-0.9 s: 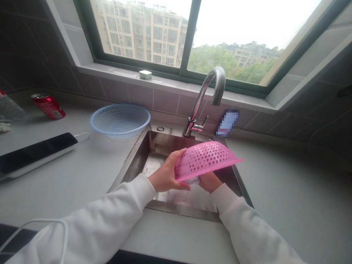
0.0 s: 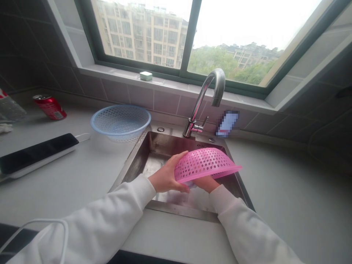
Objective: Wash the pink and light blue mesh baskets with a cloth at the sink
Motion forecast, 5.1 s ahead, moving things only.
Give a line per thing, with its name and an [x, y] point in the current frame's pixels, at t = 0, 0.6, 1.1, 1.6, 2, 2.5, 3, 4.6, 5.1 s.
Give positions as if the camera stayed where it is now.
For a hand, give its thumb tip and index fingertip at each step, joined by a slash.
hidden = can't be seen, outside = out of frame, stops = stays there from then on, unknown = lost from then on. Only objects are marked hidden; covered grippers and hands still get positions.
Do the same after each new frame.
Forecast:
pink mesh basket: [206, 165] [200, 166] [197, 162] [200, 170] [198, 161] [204, 169] [197, 158] [205, 163] [199, 156]
white and purple cloth: [192, 181] [192, 183] [190, 179] [206, 153] [185, 170] [201, 151] [193, 159] hidden [189, 178]
left hand: [191, 194]/[188, 151] [185, 194]/[182, 152] [185, 185]/[180, 146] [187, 186]/[181, 147] [182, 173]/[178, 143] [182, 177]/[184, 146] [181, 173]/[176, 139] [184, 195]/[190, 149] [184, 186]/[182, 144]

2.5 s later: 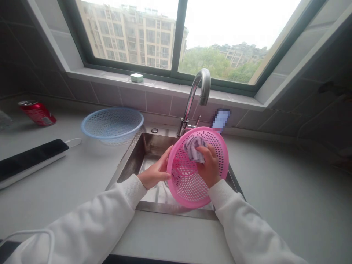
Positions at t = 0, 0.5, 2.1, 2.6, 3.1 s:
pink mesh basket: [197, 167] [190, 156] [197, 161] [192, 155] [196, 161]
white and purple cloth: [194, 150] [187, 158] hidden [184, 177] [203, 162]
left hand: [174, 176]/[176, 145] [173, 172]/[169, 139] [177, 195]/[182, 148] [178, 185]/[174, 144] [178, 191]/[177, 147]
right hand: [196, 155]/[193, 149] [191, 164]/[187, 157] unknown

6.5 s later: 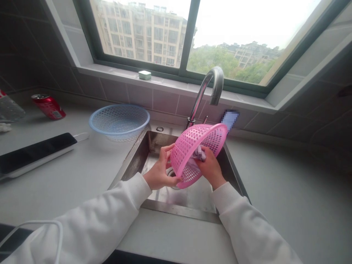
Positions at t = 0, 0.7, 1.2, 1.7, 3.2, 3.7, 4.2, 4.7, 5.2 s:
pink mesh basket: [197, 152] [190, 145] [190, 147] [192, 151] [194, 154] [191, 146] [191, 145] [196, 148] [194, 153]
white and purple cloth: [198, 155] [187, 158] [186, 159] [202, 157] [208, 159] [191, 160] [195, 158] [194, 163] hidden
left hand: [184, 181]/[174, 146] [178, 162]/[165, 145] [179, 162]/[165, 141] [189, 181]/[179, 144] [187, 181]/[177, 143] [186, 172]/[172, 141] [185, 171]/[171, 140] [188, 179]/[173, 143] [185, 179]/[178, 143]
right hand: [194, 159]/[196, 150] [186, 165]/[189, 156] [184, 166]/[188, 158] [191, 154]/[193, 147] [198, 152]/[197, 148] [179, 163]/[186, 154] [181, 161]/[185, 150] [183, 160]/[187, 153] [179, 164]/[182, 151]

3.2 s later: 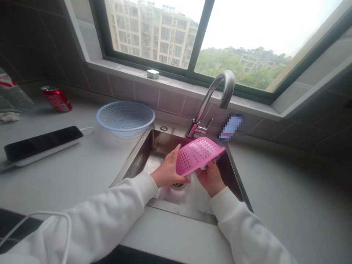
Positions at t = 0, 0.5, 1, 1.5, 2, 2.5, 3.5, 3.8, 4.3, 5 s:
pink mesh basket: [198, 155] [195, 147] [196, 147] [200, 150] [198, 155] [196, 148] [198, 158] [199, 152] [197, 149] [199, 156]
white and purple cloth: [212, 162] [195, 162] [199, 160] [197, 164] hidden hidden hidden [194, 167] [191, 161] [210, 160]
left hand: [190, 182]/[181, 144] [189, 173]/[177, 142] [188, 172]/[176, 140] [192, 180]/[178, 143] [188, 180]/[183, 144] [187, 166]/[173, 138] [186, 189]/[181, 146] [189, 178]/[181, 142] [188, 170]/[174, 139] [189, 189]/[182, 144]
right hand: [202, 154]/[201, 150] [182, 163]/[190, 155] [185, 162]/[190, 152] [187, 161]/[191, 155] [183, 165]/[186, 152] unknown

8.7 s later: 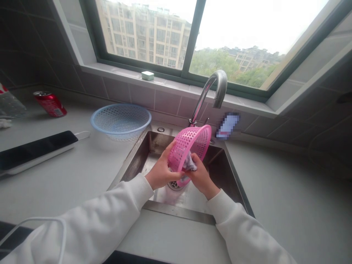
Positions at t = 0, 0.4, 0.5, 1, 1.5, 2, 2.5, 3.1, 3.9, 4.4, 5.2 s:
pink mesh basket: [190, 152] [191, 149] [192, 149] [192, 150] [195, 152] [196, 157] [194, 157] [193, 157] [195, 163] [198, 154] [195, 151]
white and purple cloth: [189, 164] [188, 163] [188, 163] [188, 163] [190, 164] [190, 169] [188, 167] [188, 164] [199, 163] [188, 161] [187, 162]
left hand: [184, 172]/[175, 140] [184, 173]/[174, 139] [183, 173]/[173, 139] [182, 173]/[173, 139] [183, 176]/[175, 141] [184, 178]/[177, 142] [183, 174]/[177, 142] [182, 171]/[179, 144] [185, 179]/[174, 142] [183, 170]/[172, 143] [182, 166]/[171, 142]
right hand: [180, 166]/[185, 160] [183, 168]/[187, 162] [181, 168]/[186, 162] [183, 169]/[187, 162] [182, 169]/[187, 163] [183, 170]/[186, 163] [186, 170]/[187, 164] [186, 170]/[187, 165] [194, 158]/[196, 152] [184, 166]/[186, 157] [183, 166]/[186, 161]

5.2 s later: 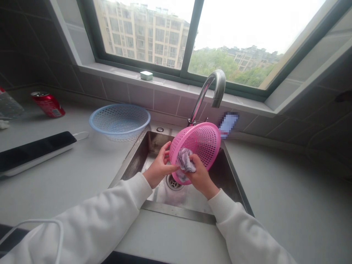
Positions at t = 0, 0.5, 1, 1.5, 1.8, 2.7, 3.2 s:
pink mesh basket: [195, 151] [194, 158] [187, 153] [189, 151] [192, 151] [192, 153] [192, 164]
white and purple cloth: [186, 161] [192, 163] [186, 164] [187, 162] [186, 160] [190, 160] [200, 160]
left hand: [181, 165]/[170, 142] [184, 177]/[172, 147] [185, 165]/[174, 141] [182, 162]/[171, 140] [182, 163]/[171, 141] [181, 165]/[171, 143] [185, 184]/[177, 148]
right hand: [182, 166]/[185, 161] [184, 163]/[189, 157] [183, 169]/[184, 162] [187, 166]/[188, 161] [180, 167]/[183, 161] [190, 168]/[189, 161] [196, 154]/[198, 150]

